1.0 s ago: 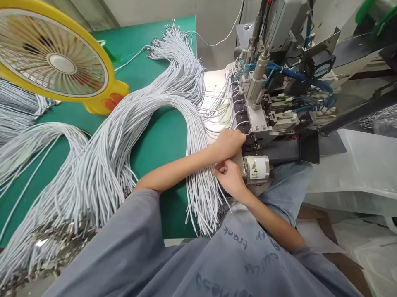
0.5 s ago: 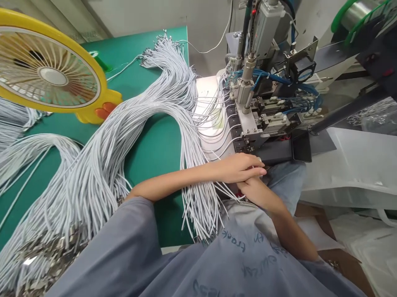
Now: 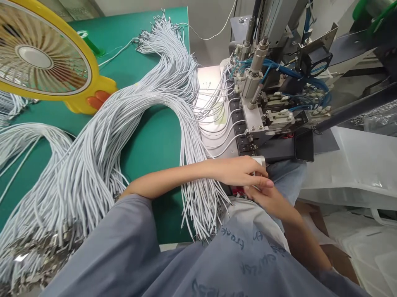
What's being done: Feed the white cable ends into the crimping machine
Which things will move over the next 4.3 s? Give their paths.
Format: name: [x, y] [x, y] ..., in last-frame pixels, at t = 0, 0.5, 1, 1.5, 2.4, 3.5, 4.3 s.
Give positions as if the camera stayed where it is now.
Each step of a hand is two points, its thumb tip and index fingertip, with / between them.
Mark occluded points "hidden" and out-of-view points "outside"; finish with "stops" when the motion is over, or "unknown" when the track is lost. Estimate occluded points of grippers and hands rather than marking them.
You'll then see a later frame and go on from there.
white cable: [256, 177] [271, 156] [271, 155] [269, 157] [264, 152] [253, 143] [239, 141]
left hand: [274, 184]/[264, 187] [273, 159]/[268, 164] [269, 157]/[272, 161] [266, 160]/[262, 167] [254, 152]/[252, 155] [242, 149]/[250, 146] [232, 142]/[233, 145]
right hand: [245, 186]/[252, 198] [273, 158]/[271, 157] [275, 157]/[271, 154] [271, 156]/[265, 160] [267, 151]/[264, 160] [258, 141]/[257, 147] [276, 148]/[271, 156]

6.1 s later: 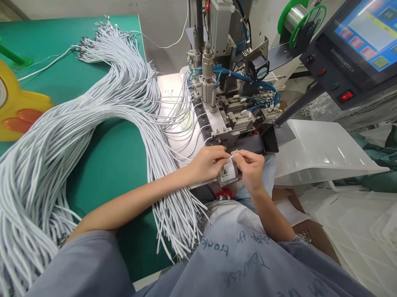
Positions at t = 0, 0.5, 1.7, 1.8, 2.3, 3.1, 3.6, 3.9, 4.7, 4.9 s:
white cable: [232, 156] [229, 153] [223, 148] [224, 148] [222, 150] [210, 142] [207, 140] stops
white cable: hidden hidden hidden hidden hidden [184, 185] [195, 177] [228, 175] [231, 156] [229, 158]
left hand: [227, 157]/[231, 162] [226, 155]/[228, 160] [215, 154]/[220, 149] [215, 154]/[221, 149] [210, 155]/[211, 157] [200, 148]/[203, 149] [243, 188]/[242, 188] [237, 171]/[240, 161] [227, 157]/[227, 161] [227, 159]/[223, 164]
right hand: [234, 154]/[230, 157] [232, 149]/[230, 157] [227, 147]/[227, 150] [227, 146]/[227, 149] [225, 145]/[230, 151] [182, 179]/[187, 186] [191, 180]/[194, 183] [224, 175]/[226, 181] [232, 157]/[229, 160] [230, 158]/[227, 160]

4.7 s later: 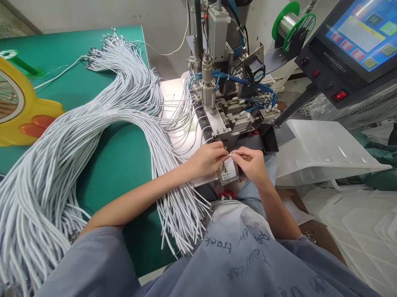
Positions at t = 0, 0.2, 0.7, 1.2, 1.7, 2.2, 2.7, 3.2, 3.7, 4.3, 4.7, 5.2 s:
white cable: [230, 154] [229, 157] [229, 155] [226, 148] [224, 149] [224, 149] [222, 149] [209, 143] stops
white cable: hidden hidden hidden hidden hidden hidden hidden [191, 181] [215, 188] [238, 162] [235, 160] [235, 160]
left hand: [227, 156]/[227, 159] [227, 158]/[223, 163] [225, 154]/[224, 160] [215, 151]/[217, 154] [215, 153]/[222, 152] [217, 153]/[222, 151] [206, 155]/[207, 160] [203, 147]/[205, 149] [236, 169]/[234, 172] [236, 164]/[238, 168] [230, 162]/[233, 168] [234, 164]/[233, 167]
right hand: [232, 155]/[229, 159] [230, 156]/[228, 159] [231, 153]/[229, 159] [233, 147]/[229, 149] [228, 147]/[228, 149] [227, 144]/[227, 146] [229, 143]/[231, 149] [190, 181]/[190, 182] [211, 189]/[213, 193] [242, 161]/[238, 162] [238, 162]/[237, 168] [238, 158]/[233, 163]

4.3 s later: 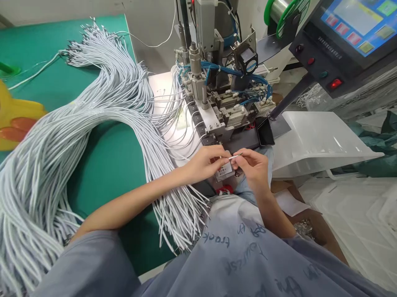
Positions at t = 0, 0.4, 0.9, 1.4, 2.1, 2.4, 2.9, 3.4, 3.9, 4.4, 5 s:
white cable: [232, 158] [230, 156] [229, 156] [227, 154] [222, 144] [220, 144] [220, 144] [219, 144] [211, 144] [203, 137] [202, 137]
white cable: hidden hidden hidden hidden hidden hidden hidden hidden hidden [189, 175] [227, 150]
left hand: [229, 159]/[232, 164] [224, 158]/[228, 163] [228, 160]/[228, 163] [224, 156]/[224, 159] [211, 149]/[217, 147] [211, 147]/[216, 147] [210, 150]/[217, 144] [211, 150]/[216, 145] [200, 149]/[203, 152] [200, 143]/[200, 147] [225, 153]/[228, 151]
right hand: [235, 157]/[232, 158] [232, 158]/[232, 164] [232, 154]/[227, 159] [231, 153]/[227, 160] [229, 143]/[225, 143] [223, 142]/[223, 144] [221, 142]/[223, 145] [220, 140]/[222, 143] [229, 139]/[230, 145] [188, 176]/[186, 180] [228, 153]/[228, 152]

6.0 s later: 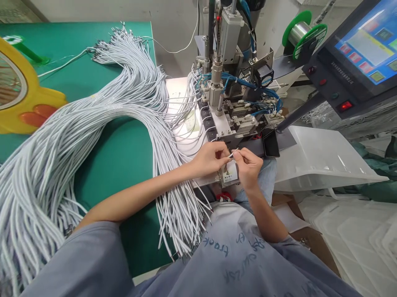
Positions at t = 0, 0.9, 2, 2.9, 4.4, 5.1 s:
white cable: [231, 155] [228, 149] [227, 149] [216, 144] [212, 141] [212, 141]
white cable: hidden hidden hidden [204, 195] [233, 158] [230, 149]
left hand: [228, 158]/[223, 161] [217, 152]/[220, 155] [218, 154]/[225, 151] [212, 151]/[214, 153] [231, 158]/[226, 165] [221, 154]/[224, 156]
right hand: [235, 152]/[230, 158] [235, 147]/[231, 149] [229, 147]/[230, 149] [210, 196]/[207, 192] [236, 157]/[232, 159] [237, 150]/[233, 153]

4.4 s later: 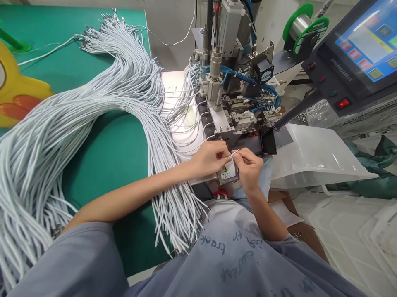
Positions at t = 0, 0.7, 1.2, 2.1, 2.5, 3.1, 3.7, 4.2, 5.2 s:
white cable: [231, 155] [228, 146] [226, 146] [225, 146] [220, 148] [210, 138] stops
white cable: hidden hidden hidden hidden hidden [206, 183] [234, 155] [234, 154] [228, 147]
left hand: [230, 155]/[224, 161] [219, 150]/[222, 153] [214, 150]/[220, 150] [219, 149]/[221, 149] [208, 151]/[208, 156] [225, 157]/[221, 160] [229, 154]/[233, 158] [231, 156]/[235, 159] [222, 151]/[224, 152]
right hand: [234, 153]/[230, 155] [235, 147]/[231, 150] [228, 144]/[228, 148] [227, 144]/[229, 148] [233, 143]/[235, 149] [208, 185]/[208, 188] [236, 154]/[236, 153] [234, 153]/[233, 154] [233, 147]/[230, 150]

